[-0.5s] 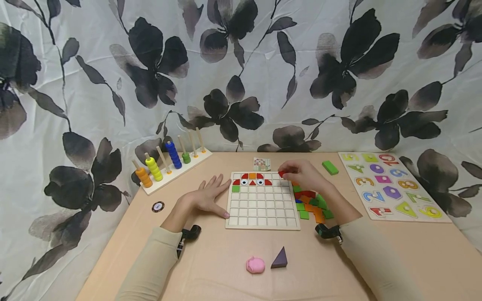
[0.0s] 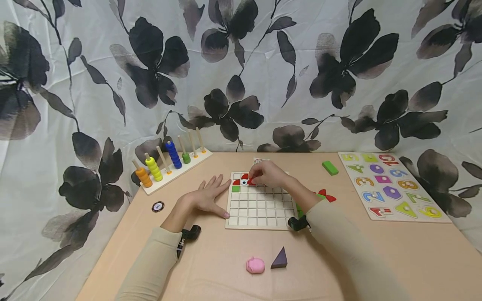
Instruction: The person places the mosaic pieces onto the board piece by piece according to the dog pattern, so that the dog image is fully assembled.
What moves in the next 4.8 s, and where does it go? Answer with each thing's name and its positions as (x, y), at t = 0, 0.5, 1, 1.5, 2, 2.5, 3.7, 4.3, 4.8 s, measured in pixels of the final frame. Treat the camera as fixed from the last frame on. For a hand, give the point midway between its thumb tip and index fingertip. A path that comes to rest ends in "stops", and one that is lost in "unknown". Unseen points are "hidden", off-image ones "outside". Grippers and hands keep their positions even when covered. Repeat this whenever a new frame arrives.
red quarter-circle mosaic piece: (306, 193) (306, 193) (306, 193) (306, 193) (306, 193) (305, 193) (261, 184) (260, 190) (259, 190)
right hand: (249, 181) (243, 189) (242, 190) (258, 179) (294, 175) (304, 195) (260, 188) (258, 193) (257, 193)

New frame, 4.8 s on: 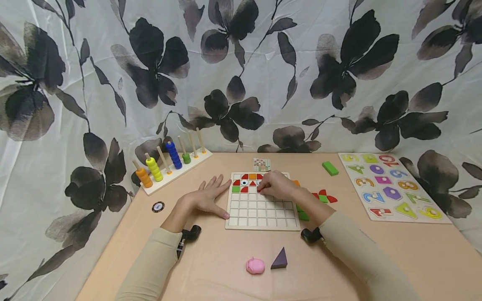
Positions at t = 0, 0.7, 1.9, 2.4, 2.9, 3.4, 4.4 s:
green square mosaic piece: (322, 198) (322, 198) (324, 199) (306, 184) (271, 185) stops
right hand: (257, 193) (307, 185) (322, 201) (304, 184) (269, 185) (267, 187) (292, 177)

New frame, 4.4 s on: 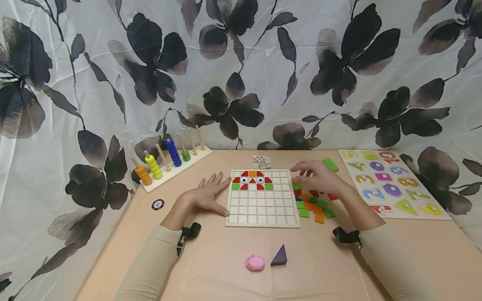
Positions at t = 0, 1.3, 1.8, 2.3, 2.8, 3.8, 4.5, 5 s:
red quarter-circle mosaic piece: (332, 196) (331, 194) (297, 178) (248, 179) (237, 193) stops
right hand: (292, 176) (329, 194) (295, 180) (246, 184) (235, 193) (232, 194) (241, 186) (291, 175)

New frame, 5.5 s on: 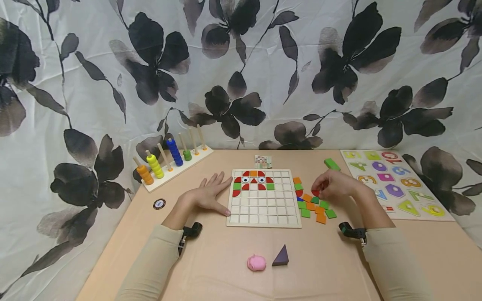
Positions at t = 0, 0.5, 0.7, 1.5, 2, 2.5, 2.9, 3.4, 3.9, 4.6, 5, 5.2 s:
red quarter-circle mosaic piece: (316, 191) (316, 191) (315, 186) (252, 184) (246, 193) stops
orange square mosaic piece: (297, 181) (297, 181) (297, 181) (297, 181) (297, 181) (297, 181) (297, 181) (297, 181) (297, 181) (298, 180) (293, 173) (277, 175)
right hand: (316, 194) (316, 193) (313, 188) (251, 183) (243, 192) (243, 194) (246, 191) (282, 172) (295, 178) (296, 181) (291, 172) (276, 175)

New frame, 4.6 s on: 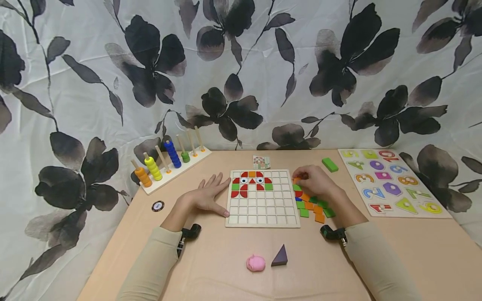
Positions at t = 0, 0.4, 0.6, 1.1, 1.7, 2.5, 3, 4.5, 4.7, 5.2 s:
orange square mosaic piece: (296, 180) (291, 173) (274, 175) (254, 190) (252, 194) stops
red quarter-circle mosaic piece: (323, 190) (323, 190) (323, 190) (323, 190) (323, 190) (323, 190) (323, 190) (277, 175) (263, 185) (260, 193)
right hand: (294, 181) (288, 172) (274, 175) (252, 191) (250, 196) (283, 178) (318, 184) (273, 178) (262, 186) (260, 195)

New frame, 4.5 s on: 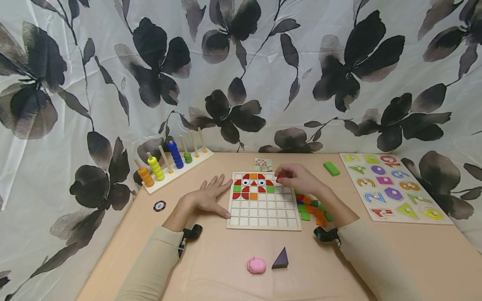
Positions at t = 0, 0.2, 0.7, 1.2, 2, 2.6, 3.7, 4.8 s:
red quarter-circle mosaic piece: (279, 176) (265, 187) (262, 195) stops
red quarter-circle mosaic piece: (300, 197) (300, 197) (300, 197) (300, 197) (300, 197) (303, 199) (277, 183) (271, 196)
right hand: (275, 180) (264, 188) (261, 196) (260, 197) (296, 192) (302, 200) (275, 185) (267, 196)

